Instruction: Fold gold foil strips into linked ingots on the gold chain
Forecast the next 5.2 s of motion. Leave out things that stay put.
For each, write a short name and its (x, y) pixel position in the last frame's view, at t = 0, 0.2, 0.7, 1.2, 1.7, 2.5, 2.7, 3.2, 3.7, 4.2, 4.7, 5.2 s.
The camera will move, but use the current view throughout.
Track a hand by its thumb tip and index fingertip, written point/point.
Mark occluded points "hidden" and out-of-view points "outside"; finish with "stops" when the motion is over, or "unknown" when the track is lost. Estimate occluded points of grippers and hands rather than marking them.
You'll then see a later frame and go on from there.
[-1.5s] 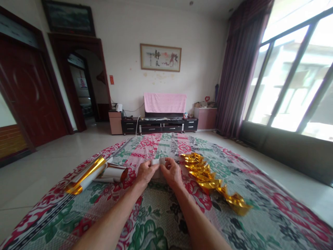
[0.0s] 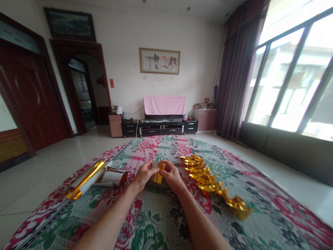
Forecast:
small gold foil sheet with white back: (159, 174) (158, 173) (161, 174) (162, 174) (162, 177) stops
left hand: (160, 169)/(159, 165) (160, 169)/(159, 163) (158, 171)/(157, 160) (159, 175)/(161, 163) (161, 176)/(163, 172) (160, 179)/(165, 176) stops
right hand: (159, 170)/(160, 162) (161, 167)/(159, 166) (166, 166)/(163, 167) (167, 166)/(164, 167) (167, 169)/(166, 168) (168, 172)/(165, 174) (167, 174)/(165, 174) (165, 179)/(164, 176) (165, 183)/(166, 169) (167, 176)/(166, 175) (170, 170)/(169, 172) (168, 176)/(168, 167)

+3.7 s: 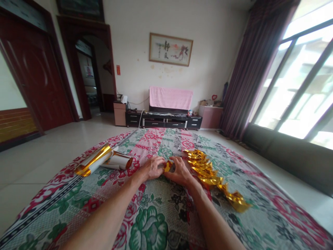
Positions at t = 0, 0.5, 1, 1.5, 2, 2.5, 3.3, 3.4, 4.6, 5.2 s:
left hand: (163, 169)/(168, 166) (163, 169)/(167, 166) (163, 170)/(167, 166) (163, 170)/(167, 166) (164, 170)/(168, 164) (158, 162)/(165, 156) (156, 165)/(164, 163) (155, 166)/(164, 163) (162, 172)/(164, 171) (163, 169)/(163, 169)
right hand: (167, 172)/(169, 160) (170, 166)/(169, 165) (173, 161)/(171, 163) (171, 166)/(172, 158) (170, 167)/(170, 161) (171, 168)/(166, 167) (168, 172)/(165, 170) (168, 173)/(165, 170) (168, 170)/(163, 169) (168, 170)/(164, 168)

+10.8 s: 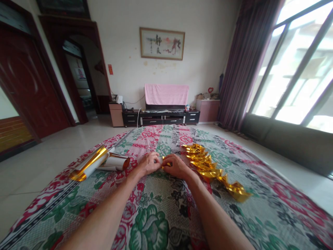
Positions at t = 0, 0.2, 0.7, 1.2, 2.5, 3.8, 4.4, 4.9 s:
left hand: (159, 164)/(158, 166) (158, 164)/(158, 166) (155, 163)/(159, 163) (163, 164)/(163, 160) (151, 161)/(161, 158) (153, 164)/(161, 164) (158, 165)/(162, 166) (155, 163)/(159, 163)
right hand: (165, 168)/(161, 167) (165, 168)/(162, 167) (165, 168)/(162, 168) (165, 167)/(162, 167) (168, 166)/(162, 168) (170, 162)/(167, 163) (170, 163)/(167, 159) (170, 164)/(164, 163)

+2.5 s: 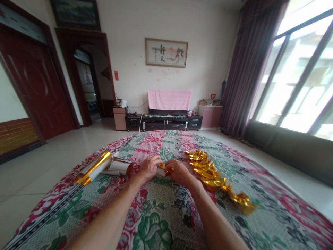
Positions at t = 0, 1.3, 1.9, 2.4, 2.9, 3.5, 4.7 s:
left hand: (154, 166)/(163, 164) (156, 170)/(164, 170) (160, 171)/(164, 173) (158, 169)/(161, 169) stops
right hand: (171, 172)/(165, 175) (173, 169)/(170, 169) (173, 169)/(170, 165) (173, 170)/(167, 169) (168, 176)/(164, 173) (166, 172)/(163, 172) (167, 170)/(163, 168)

